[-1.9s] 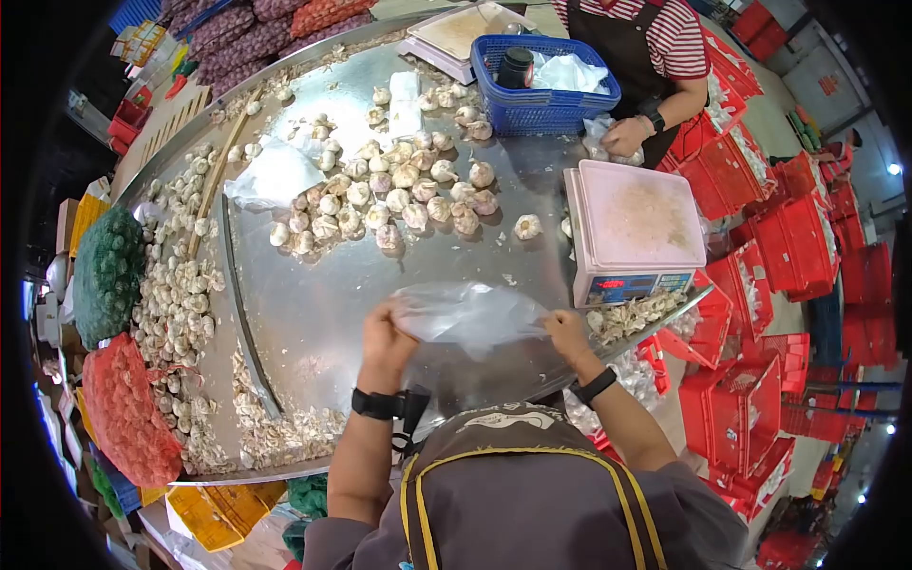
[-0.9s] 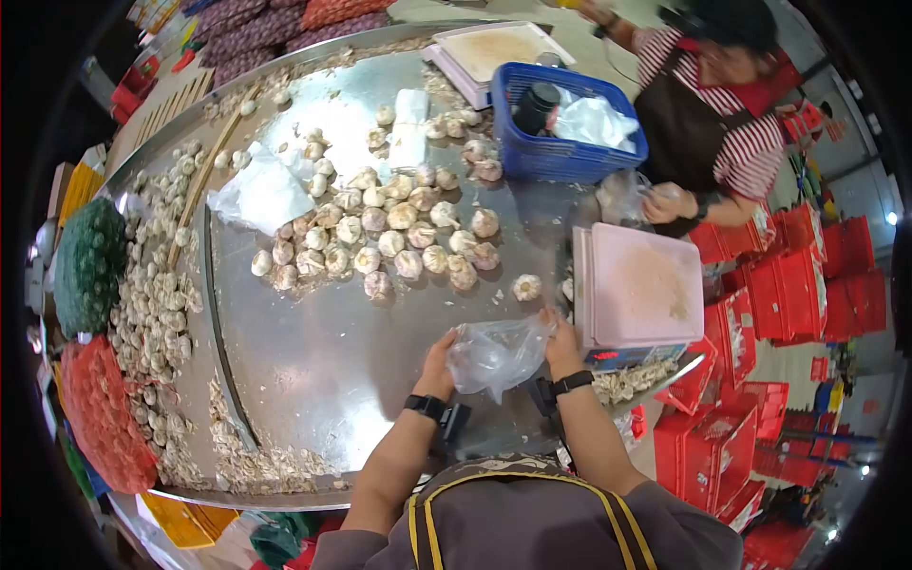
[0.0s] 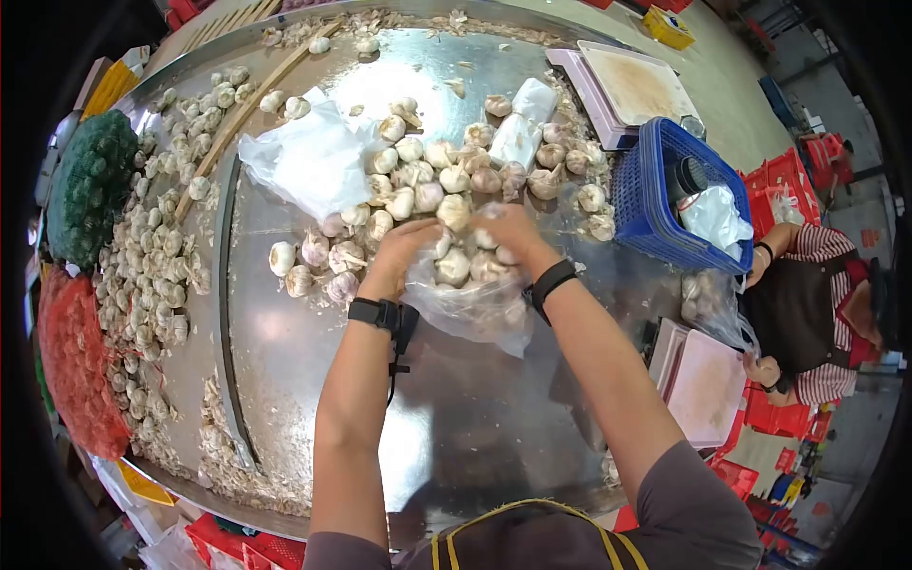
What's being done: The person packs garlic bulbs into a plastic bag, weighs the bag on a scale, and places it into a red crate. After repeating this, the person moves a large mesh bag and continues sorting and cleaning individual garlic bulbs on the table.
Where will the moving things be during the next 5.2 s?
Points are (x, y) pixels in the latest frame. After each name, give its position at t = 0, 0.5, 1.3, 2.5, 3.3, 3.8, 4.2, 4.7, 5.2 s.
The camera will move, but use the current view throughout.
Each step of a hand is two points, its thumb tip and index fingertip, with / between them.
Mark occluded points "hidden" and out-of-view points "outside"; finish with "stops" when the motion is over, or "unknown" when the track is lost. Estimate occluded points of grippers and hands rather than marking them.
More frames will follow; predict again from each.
clear plastic bag: (467, 295) (512, 392) (466, 439) (553, 438) (735, 435) (746, 446) (715, 423) (707, 415) (722, 426)
purplish garlic bulb: hidden hidden hidden (388, 321) (388, 321) (388, 321) (388, 321) (526, 421) (645, 489)
left hand: (440, 227)/(439, 225) (413, 398)/(421, 378) (350, 293)/(321, 257) (460, 409)/(451, 384) (696, 436)/(711, 412) (719, 479)/(750, 462) (653, 420)/(655, 382) (421, 337)/(399, 319) (666, 504)/(664, 481)
right hand: (470, 220)/(482, 220) (619, 406)/(606, 395) (557, 477)/(544, 468) (658, 465)/(640, 464) (761, 474)/(760, 467) (758, 466)/(762, 452) (748, 461)/(756, 446) (749, 448)/(752, 437) (742, 460)/(746, 451)

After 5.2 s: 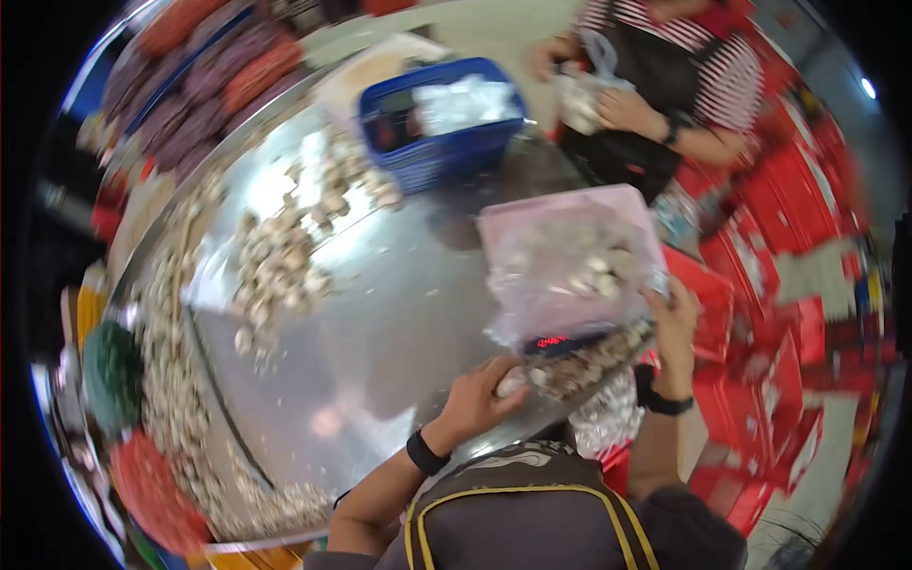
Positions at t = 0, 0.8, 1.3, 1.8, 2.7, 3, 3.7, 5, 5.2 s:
clear plastic bag: (573, 271) (607, 283) (351, 464) (363, 465) (330, 449) (317, 455) (385, 487) hidden hidden
left hand: (527, 390)/(515, 365) (406, 256)/(422, 233) (422, 458)/(386, 417) (347, 487)/(346, 480) (317, 508)/(333, 504) (303, 491)/(311, 456) (349, 510)/(345, 511) (318, 531)/(314, 519) (331, 561)/(330, 552)
right hand: (646, 292)/(649, 279) (715, 256)/(689, 240) (405, 451)/(389, 438) (384, 407)/(383, 417) (373, 390)/(362, 385) (333, 476)/(325, 469) (381, 457)/(379, 446) (422, 504)/(438, 496) (394, 519)/(412, 515)

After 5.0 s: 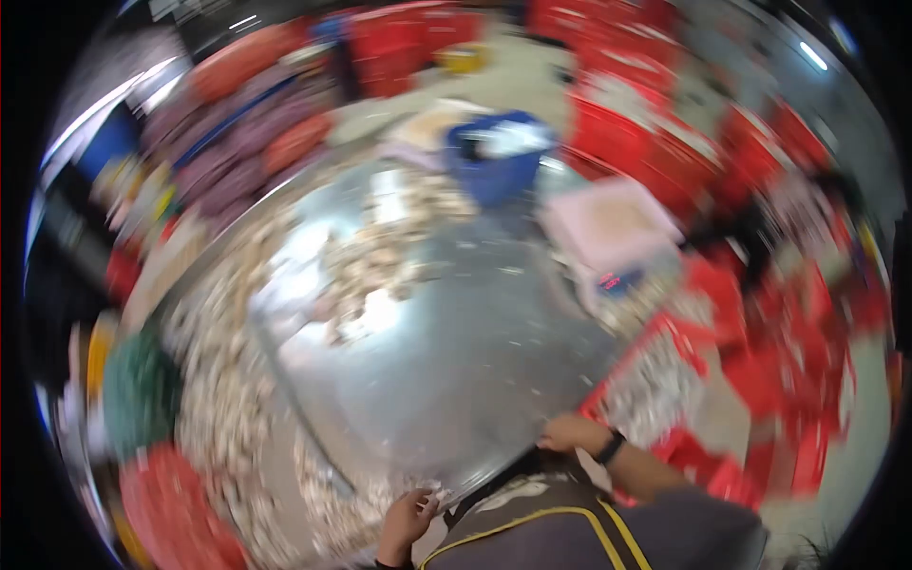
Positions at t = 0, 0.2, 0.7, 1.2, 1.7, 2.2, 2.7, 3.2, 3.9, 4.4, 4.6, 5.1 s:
handful of garlic bulbs: hidden hidden hidden hidden hidden hidden (227, 424) (217, 437) (158, 515) hidden hidden hidden
left hand: (433, 497)/(424, 488) (448, 536)/(442, 529) outside outside outside/(212, 569) outside/(218, 564) outside/(215, 563) outside/(213, 566) outside/(215, 564) outside/(211, 567) outside (129, 529)/(140, 542)
right hand: (538, 447)/(549, 440) (519, 458)/(533, 455) (499, 522)/(491, 511) outside (273, 557)/(277, 552) (203, 407)/(195, 391) (232, 435)/(221, 413) (221, 450)/(212, 427) (151, 506)/(151, 505) outside outside (217, 549)/(224, 554)

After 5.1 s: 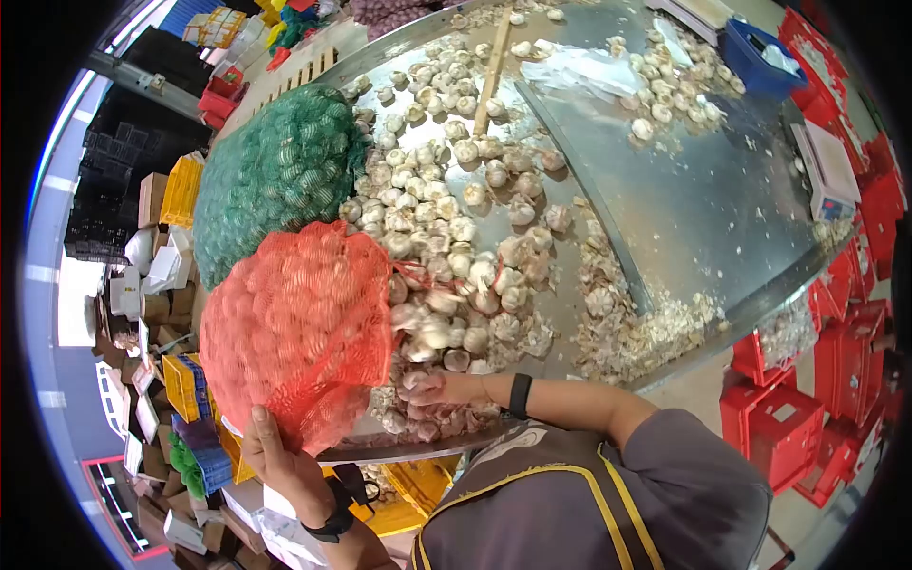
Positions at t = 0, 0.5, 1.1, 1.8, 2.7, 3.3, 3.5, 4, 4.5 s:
red mesh sack of garlic: (299, 336) (348, 316) (352, 314) (353, 302) (310, 357) (314, 336) (319, 337) (308, 368) (313, 373)
left hand: (254, 409)/(280, 435) (365, 365)/(366, 341) (232, 266)/(245, 264) (247, 298)/(258, 289) (221, 301)/(223, 306) (254, 281)/(269, 275) (237, 318)/(245, 311) (230, 314)/(227, 316) (232, 370)/(232, 354)
right hand: (412, 399)/(415, 407) (430, 395)/(419, 384) (403, 409)/(398, 392) (382, 385)/(385, 372) (358, 447)/(351, 439) (367, 334)/(359, 332) (360, 334)/(350, 331) (308, 400)/(314, 390) (496, 339)/(507, 310)

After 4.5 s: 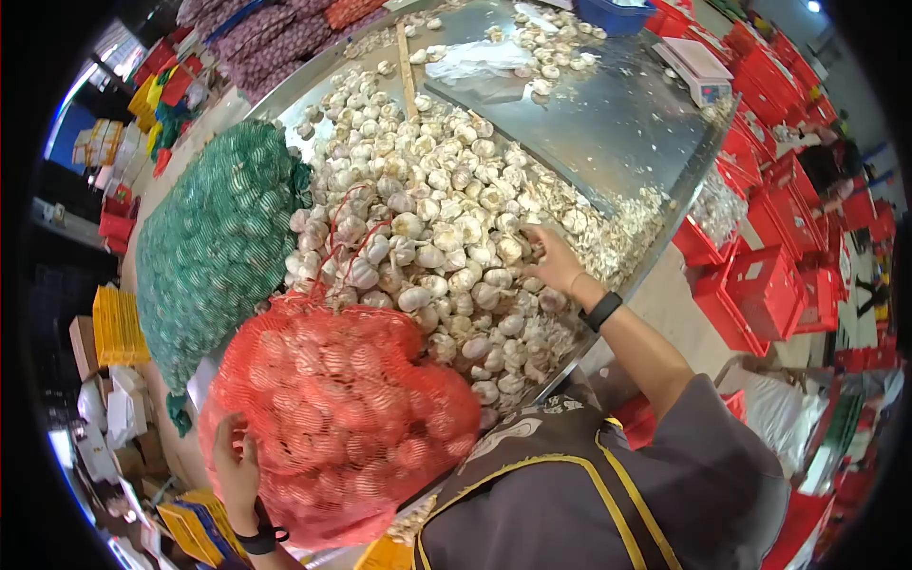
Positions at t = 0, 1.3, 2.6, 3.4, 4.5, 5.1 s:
handful of garlic bulbs: hidden hidden hidden (525, 220) (569, 162) hidden
left hand: (250, 438)/(243, 416) (518, 311)/(480, 297) (428, 290)/(399, 303) (475, 273)/(458, 282) (499, 239)/(475, 222) (414, 273)/(400, 265)
right hand: (518, 271)/(515, 242) (526, 323)/(491, 287) (542, 152)/(520, 151) (508, 200)/(496, 210) (571, 186)/(552, 158) (457, 266)/(445, 246)

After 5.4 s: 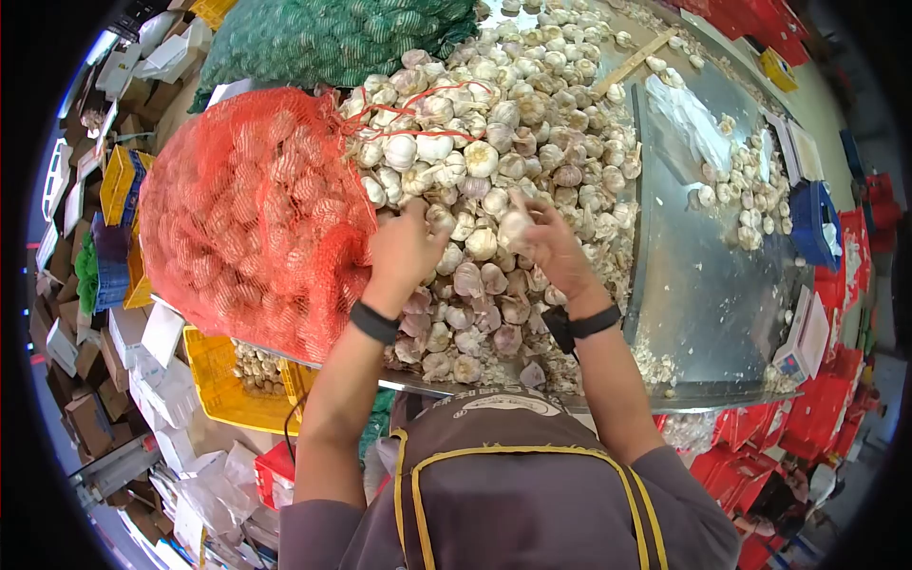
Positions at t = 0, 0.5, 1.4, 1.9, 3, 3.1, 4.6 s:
white garlic bulb: (436, 219) (412, 226) hidden hidden hidden hidden hidden
brownish garlic bulb: hidden hidden hidden hidden (460, 286) (456, 284) (499, 289)
left hand: (449, 226)/(423, 219) (424, 238)/(417, 217) (548, 343)/(555, 304) (412, 246)/(402, 224) (390, 313)/(414, 310) (381, 326)/(413, 314) (458, 323)/(445, 316)
right hand: (526, 227)/(518, 210) (447, 279)/(450, 243) (572, 289)/(537, 281) (591, 263)/(582, 239) (463, 302)/(464, 271) (458, 304)/(454, 271) (504, 294)/(495, 273)

